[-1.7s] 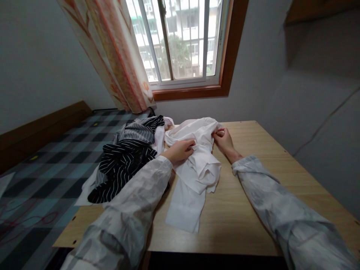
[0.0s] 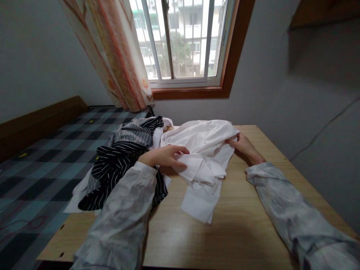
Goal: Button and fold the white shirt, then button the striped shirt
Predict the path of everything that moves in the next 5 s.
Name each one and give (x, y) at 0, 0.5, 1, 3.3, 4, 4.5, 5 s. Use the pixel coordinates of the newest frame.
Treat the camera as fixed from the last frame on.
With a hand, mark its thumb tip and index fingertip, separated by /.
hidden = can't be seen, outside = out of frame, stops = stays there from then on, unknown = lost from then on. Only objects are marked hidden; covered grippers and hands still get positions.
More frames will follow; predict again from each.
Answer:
white shirt: (201, 156) (206, 154) (207, 154) (213, 167) (209, 170) (207, 166) (209, 166)
left hand: (182, 165)/(186, 158) (165, 169)/(163, 166) (189, 171)/(186, 168) (181, 137)/(178, 138) (177, 138)/(174, 134) (163, 128)/(161, 127) (171, 145)/(170, 141)

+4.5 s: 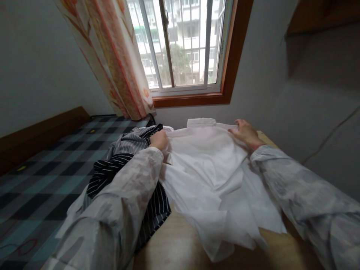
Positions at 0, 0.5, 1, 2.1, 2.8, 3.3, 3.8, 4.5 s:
white shirt: (213, 176) (215, 176) (213, 172) (213, 173) (213, 173) (218, 158) (214, 154) (214, 151)
left hand: (166, 138)/(164, 137) (174, 154)/(173, 150) (174, 155)/(173, 150) (188, 178)/(194, 156) (178, 180)/(178, 176) (180, 157)/(189, 152) (191, 168)/(189, 168) (183, 154)/(182, 151)
right hand: (231, 129)/(234, 125) (247, 143)/(250, 145) (268, 126)/(270, 126) (226, 163)/(223, 150) (233, 171)/(237, 173) (237, 147)/(239, 150) (237, 161)/(229, 155) (243, 142)/(242, 144)

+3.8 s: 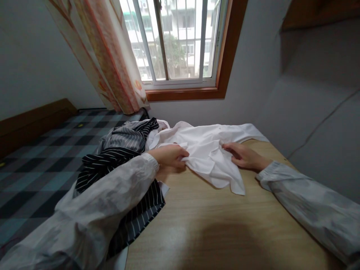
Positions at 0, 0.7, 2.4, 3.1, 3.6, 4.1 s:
white shirt: (207, 150) (207, 147) (214, 152) (216, 178) (212, 178) (213, 176)
left hand: (183, 164)/(181, 165) (175, 150)/(174, 147) (187, 176)/(180, 172) (188, 183)/(178, 174) (168, 143)/(164, 138) (155, 117)/(149, 121)
right hand: (229, 157)/(222, 151) (236, 138)/(235, 140) unknown

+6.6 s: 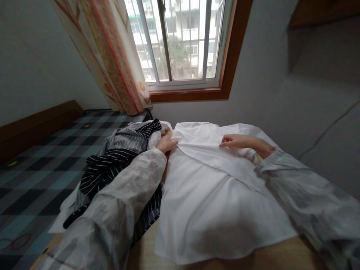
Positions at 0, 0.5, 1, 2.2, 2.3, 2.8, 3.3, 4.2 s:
white shirt: (214, 180) (206, 177) (204, 172) (209, 178) (211, 179) (208, 170) (208, 170) (209, 162)
left hand: (178, 141)/(174, 143) (172, 138)/(172, 143) (172, 139)/(172, 144) (173, 141)/(170, 137) (183, 145)/(178, 137) (194, 155)/(194, 144) (192, 152)/(192, 143) (191, 146)/(191, 139)
right hand: (216, 145)/(220, 143) (180, 132)/(185, 134) (178, 128)/(182, 131) (223, 151)/(221, 141) (224, 158)/(220, 146) (218, 148)/(216, 140) (244, 154)/(246, 155) (243, 154)/(248, 155)

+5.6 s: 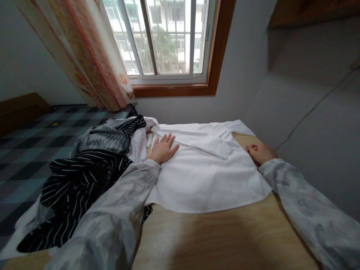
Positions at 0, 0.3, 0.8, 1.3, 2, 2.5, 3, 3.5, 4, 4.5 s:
white shirt: (200, 161) (199, 163) (199, 163) (201, 165) (200, 166) (202, 167) (204, 169) stops
left hand: (178, 145)/(176, 136) (178, 146)/(174, 137) (167, 143)/(159, 138) (155, 146)/(155, 140) (180, 150)/(177, 140) (161, 145)/(160, 142) (162, 138)/(156, 133) (161, 140)/(157, 136) (166, 140)/(165, 140) (161, 140)/(160, 138)
right hand: (247, 147)/(248, 151) (221, 143)/(218, 136) (227, 138)/(231, 134) (237, 138)/(238, 140) (210, 144)/(208, 136) (224, 141)/(226, 134) unknown

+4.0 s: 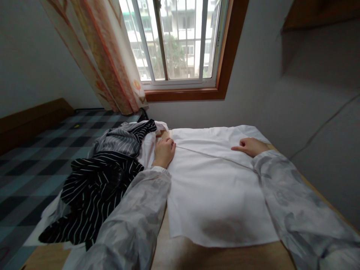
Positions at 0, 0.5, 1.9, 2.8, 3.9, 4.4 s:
left hand: (175, 143)/(174, 144) (170, 144)/(169, 141) (166, 143)/(165, 146) (175, 147)/(174, 139) (173, 144)/(170, 141) (188, 154)/(184, 144)
right hand: (232, 148)/(242, 149) (217, 152)/(215, 141) (174, 129)/(176, 124) (178, 141)/(174, 135) (251, 143)/(256, 139) (253, 139)/(257, 139)

